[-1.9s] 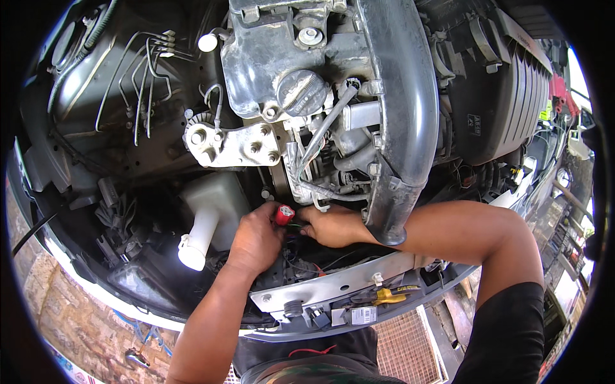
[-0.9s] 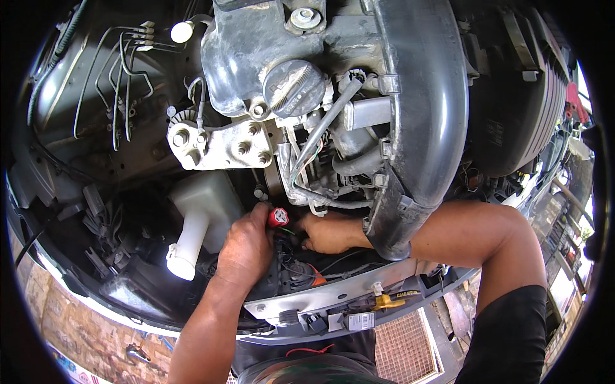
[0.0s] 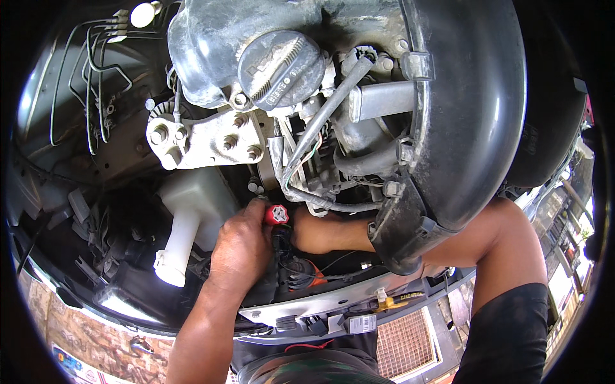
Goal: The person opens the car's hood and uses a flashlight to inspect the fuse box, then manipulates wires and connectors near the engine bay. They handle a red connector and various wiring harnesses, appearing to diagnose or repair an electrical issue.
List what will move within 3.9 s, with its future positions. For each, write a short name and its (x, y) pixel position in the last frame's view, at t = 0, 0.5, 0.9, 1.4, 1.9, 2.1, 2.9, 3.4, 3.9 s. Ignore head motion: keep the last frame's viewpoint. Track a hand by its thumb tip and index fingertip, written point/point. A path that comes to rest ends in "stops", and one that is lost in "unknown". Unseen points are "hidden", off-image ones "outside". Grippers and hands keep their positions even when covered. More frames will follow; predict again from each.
left hand: (266, 226)/(265, 208) (267, 223)/(266, 204) (269, 226)/(266, 210) (274, 228)/(266, 210) (273, 231)/(268, 211) (272, 232)/(268, 211) (268, 228)/(266, 213) (268, 231)/(256, 201) (330, 244)/(334, 234)
right hand: (302, 238)/(306, 233) (299, 244)/(305, 238) (298, 252)/(303, 247) (298, 254)/(303, 249) (299, 254)/(303, 249) (298, 254)/(303, 248) (351, 260)/(347, 252) (413, 240)/(408, 220) (391, 333)/(394, 318)

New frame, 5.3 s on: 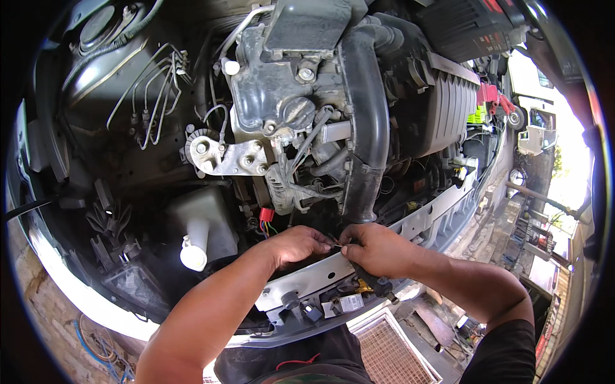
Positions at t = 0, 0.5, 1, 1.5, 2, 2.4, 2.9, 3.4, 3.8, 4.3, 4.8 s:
black and orange test probe: (370, 277) (377, 251) (368, 260) (367, 258) (367, 261) (367, 261) (376, 264) (481, 361) (422, 347) (429, 330) (438, 235)
left hand: (329, 248)/(331, 247) (333, 242)/(334, 243) (329, 242)/(331, 247) (330, 240)/(332, 245) (330, 243)/(333, 247) (329, 242)/(332, 246) (329, 243)/(328, 246) (308, 235)/(304, 229) (277, 209)/(271, 192) (413, 333)/(410, 318) (441, 238)/(429, 237)
right hand: (343, 248)/(343, 244) (347, 235)/(345, 238) (339, 237)/(337, 238) (338, 235)/(339, 238) (337, 237)/(337, 237) (337, 238)/(337, 238) (344, 246)/(339, 244) (481, 361)/(470, 335) (424, 341)/(422, 326) (435, 324)/(433, 315) (468, 277)/(472, 268)

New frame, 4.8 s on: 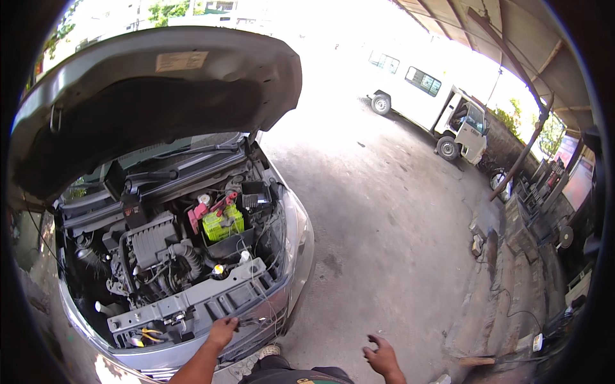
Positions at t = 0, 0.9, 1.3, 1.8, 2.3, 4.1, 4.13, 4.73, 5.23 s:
black plastic fuse box cover: (256, 195) (256, 195) (255, 193) (264, 261) (245, 282) stops
left hand: (240, 322)/(239, 326) (244, 316)/(224, 311) (293, 276)/(277, 274) (334, 287)/(328, 299) (308, 267)/(297, 272) (224, 197)/(213, 194) (222, 200)/(213, 197) (216, 205)/(208, 203) (217, 202)/(213, 202)
right hand: (362, 352)/(368, 339) (334, 227)/(326, 217) (268, 208)/(259, 197) (290, 247)/(285, 249) (225, 205)/(218, 204) (222, 196)/(213, 200) (222, 197)/(214, 200) (223, 197)/(216, 199) (222, 192)/(218, 191)

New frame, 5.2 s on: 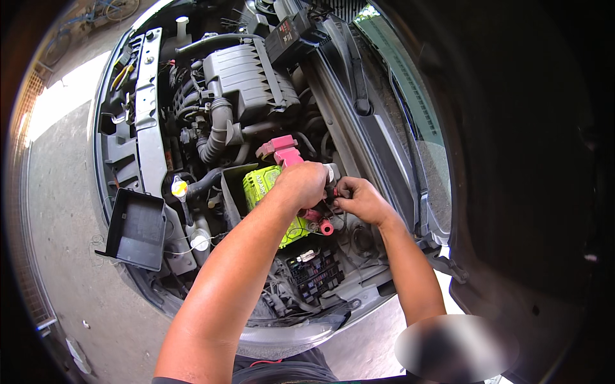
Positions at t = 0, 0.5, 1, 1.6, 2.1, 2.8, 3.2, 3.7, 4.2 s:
small red blade fuse: (336, 193) (334, 191) (365, 212) (357, 262) (303, 292) (308, 299) (309, 293) hidden hidden
left hand: (317, 194)/(317, 185) (321, 196)/(322, 186) (318, 195)/(327, 183) (331, 252)/(341, 227) (301, 297)/(304, 290) (305, 304)/(306, 302) (294, 307)/(292, 302) (187, 340)/(184, 335) outside
right hand: (337, 205)/(339, 196) (335, 195)/(334, 194) (365, 213)/(363, 218) (355, 265)/(352, 265) (309, 296)/(310, 290) (314, 297)/(313, 298) (315, 287)/(312, 288) (394, 173)/(397, 175) (398, 158)/(396, 150)

